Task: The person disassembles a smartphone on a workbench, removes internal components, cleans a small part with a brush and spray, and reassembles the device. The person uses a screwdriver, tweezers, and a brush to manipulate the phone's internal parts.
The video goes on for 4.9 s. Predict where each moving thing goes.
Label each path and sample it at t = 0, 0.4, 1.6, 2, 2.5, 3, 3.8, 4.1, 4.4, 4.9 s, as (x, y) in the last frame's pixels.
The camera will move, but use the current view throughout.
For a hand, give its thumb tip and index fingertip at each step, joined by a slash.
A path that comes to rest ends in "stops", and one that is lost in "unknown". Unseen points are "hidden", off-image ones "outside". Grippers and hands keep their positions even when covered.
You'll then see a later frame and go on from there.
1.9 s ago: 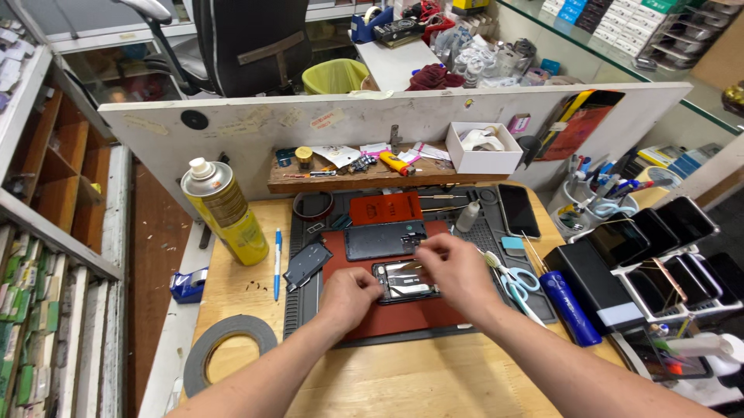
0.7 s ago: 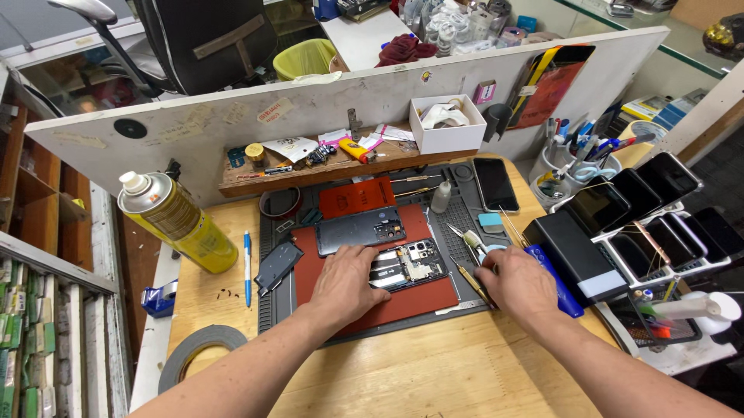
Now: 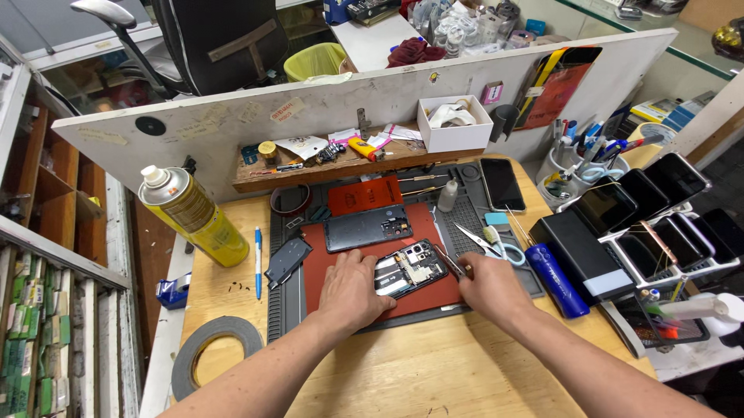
white L-shaped phone bracket: (416, 269) (416, 269) (416, 269) (413, 271) (391, 270) (315, 281) (309, 278) stops
curved metal tweezers: (453, 265) (464, 257) (430, 286) (431, 281) (418, 292) (447, 268) stops
left hand: (392, 308)/(374, 269) (392, 309)/(372, 263) (394, 309)/(372, 262) (390, 308)/(371, 263) (380, 272)/(381, 266) (310, 283)/(310, 273) (367, 316)/(346, 267) (370, 316)/(348, 269) (371, 315)/(350, 268) (373, 324)/(350, 273)
right hand: (463, 279)/(459, 260) (470, 273)/(468, 264) (441, 299)/(435, 285) (443, 295)/(434, 277) (426, 306)/(419, 284) (451, 277)/(444, 275) (454, 273)/(447, 274) stops

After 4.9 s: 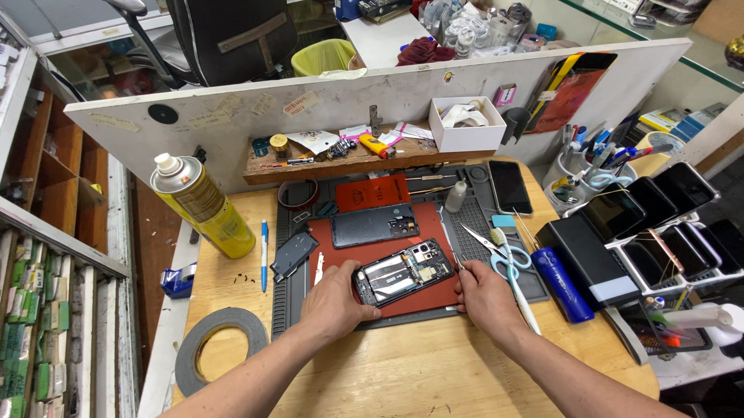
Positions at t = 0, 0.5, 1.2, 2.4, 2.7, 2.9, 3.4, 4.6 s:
curved metal tweezers: (458, 262) (456, 271) (452, 283) (447, 281) (449, 281) (451, 280) (473, 268) (491, 282)
gold precision screwdriver: (482, 275) (482, 275) (482, 275) (482, 275) (482, 275) (482, 275) (482, 275) (452, 228)
left hand: (379, 319)/(356, 269) (387, 312)/(359, 264) stops
right hand: (461, 271)/(452, 271) (457, 280)/(458, 271) (454, 286)/(458, 283) (450, 289)/(455, 289) (451, 286)/(456, 286) (454, 289)/(456, 293) (479, 261)/(492, 251) (461, 221)/(464, 203)

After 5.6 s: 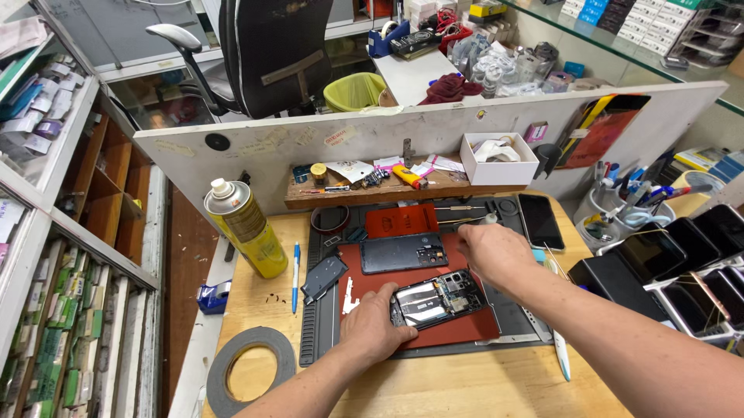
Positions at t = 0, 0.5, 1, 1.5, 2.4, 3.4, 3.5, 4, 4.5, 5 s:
curved metal tweezers: (534, 323) (534, 323) (534, 323) hidden hidden (433, 316) (424, 320) stops
gold precision screwdriver: (459, 235) (472, 261) (473, 257) (470, 264) (509, 304) stops
left hand: (416, 337)/(393, 287) (415, 335)/(392, 288) (414, 336)/(392, 289) (404, 341)/(381, 290) (405, 339)/(381, 288) (403, 334)/(388, 288) (401, 336)/(397, 294) (394, 338)/(399, 304) (391, 343)/(400, 308) (399, 332)/(397, 287)
right hand: (461, 247)/(468, 246) (478, 253)/(463, 241) (476, 245)/(471, 235) (483, 258)/(481, 253) (510, 299)/(515, 295) (437, 317)/(435, 310) (424, 325)/(425, 317) (415, 324)/(416, 324) stops

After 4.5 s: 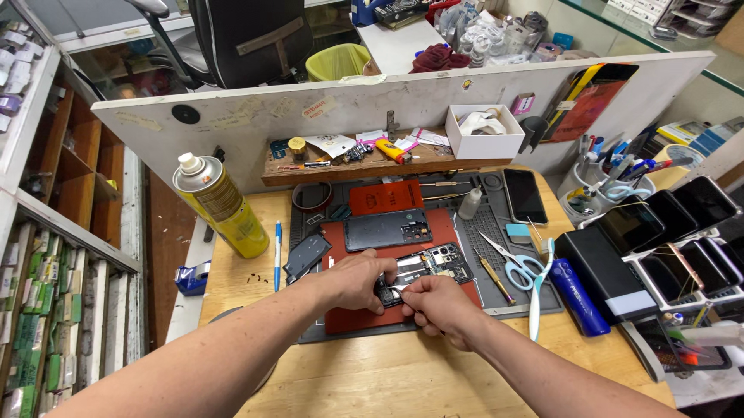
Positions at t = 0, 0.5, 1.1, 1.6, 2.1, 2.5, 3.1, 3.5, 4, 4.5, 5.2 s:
small black speaker module: (386, 289) (385, 282) (381, 278) (373, 279) (367, 280) (352, 253) (373, 247) (372, 245) (380, 245) (390, 243) (407, 223)
curved metal tweezers: (400, 289) (400, 292) (402, 290) (401, 295) (404, 297) (405, 299) (400, 229) (398, 219) (408, 219) (423, 231) (425, 239)
left hand: (377, 318)/(387, 283) (386, 306)/(384, 262) (390, 304)/(373, 260) (376, 305)/(364, 262) (365, 298)/(365, 264) (354, 268)/(354, 236) (368, 251)/(374, 225) (368, 245)/(377, 222) (375, 247)/(381, 224) (376, 245)/(375, 226) (374, 244)/(374, 225)
right hand: (405, 295)/(405, 299) (404, 297)/(405, 299) (407, 294)/(403, 296) (404, 292)/(402, 294) (405, 293)/(402, 295) (405, 288)/(403, 292) (381, 241)/(384, 249) (386, 231)/(390, 243) (393, 233)/(396, 244) (399, 248)/(398, 243) (420, 237)/(407, 243)

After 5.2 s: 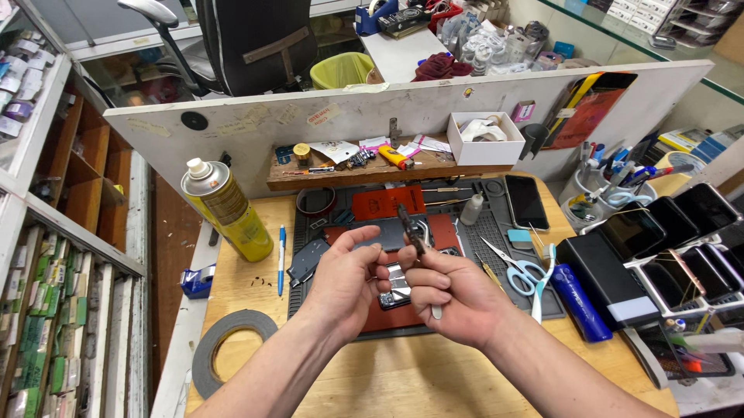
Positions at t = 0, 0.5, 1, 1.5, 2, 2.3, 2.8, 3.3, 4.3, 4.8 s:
small black speaker module: (409, 230) (373, 275) (378, 249) (389, 252) (390, 257) (416, 261) (404, 241) (344, 255) (310, 253) (310, 251)
curved metal tweezers: (427, 246) (404, 263) (482, 266) (479, 279) (497, 301) stops
blue spray can with straw: (581, 303) (581, 303) (581, 303) (581, 303) (581, 303) (584, 313) (589, 328) (591, 265) (336, 345) (346, 344)
left hand: (376, 250)/(376, 232) (375, 259)/(373, 251) (375, 227)/(395, 228) (375, 225)/(408, 220) (385, 231)/(411, 233) (406, 242)/(419, 240) (388, 247)/(393, 249) (333, 264)/(339, 262) (283, 266)/(296, 251) (287, 263)/(300, 249)
right hand: (422, 244)/(408, 249) (387, 276)/(385, 279) (480, 274)/(485, 274) (483, 288)/(485, 281) (524, 275)/(534, 258) (555, 290)/(560, 274) (563, 292)/(567, 268) (540, 274)/(546, 254) (328, 318)/(311, 276) (330, 312)/(319, 271)

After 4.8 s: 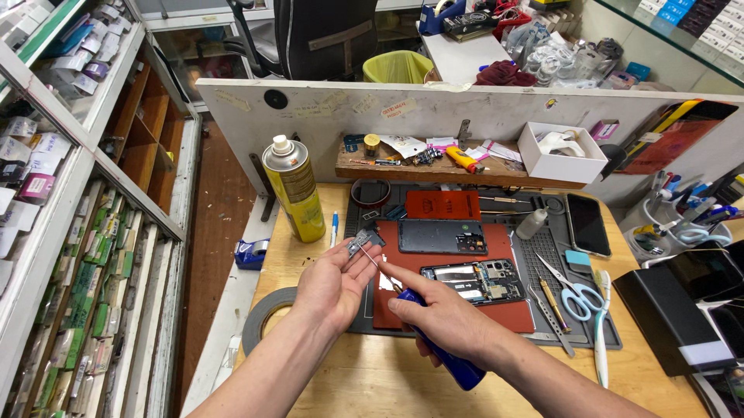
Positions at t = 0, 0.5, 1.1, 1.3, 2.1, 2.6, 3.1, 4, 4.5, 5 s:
small black speaker module: (365, 242) (363, 242) (362, 242) (363, 241) (381, 273) (370, 294) (387, 290) (375, 273) (367, 259) (344, 242)
blue spray can with straw: (442, 341) (456, 337) (454, 332) (462, 332) (638, 347) (641, 366) (661, 364) (661, 364) hidden hidden
white and teal toothbrush: (601, 330) (601, 330) (601, 330) (601, 330) (601, 330) (601, 330) (601, 330) (604, 336) (579, 278) (335, 160)
left hand: (343, 250)/(354, 238) (340, 248)/(356, 239) (342, 249)/(356, 240) (343, 249)/(358, 241) (383, 265)/(382, 267) (374, 286)/(379, 280) (385, 285)/(384, 277) (374, 257)/(376, 262) (361, 240)/(367, 248) (342, 231)/(345, 222)
right hand: (392, 305)/(380, 262) (401, 306)/(384, 264) (403, 299)/(390, 261) (405, 302)/(388, 261) (617, 324)/(643, 306) (602, 320)/(623, 305) (427, 285)/(430, 284) (603, 323)/(619, 300) (570, 280)/(578, 271) (348, 172)/(343, 162)

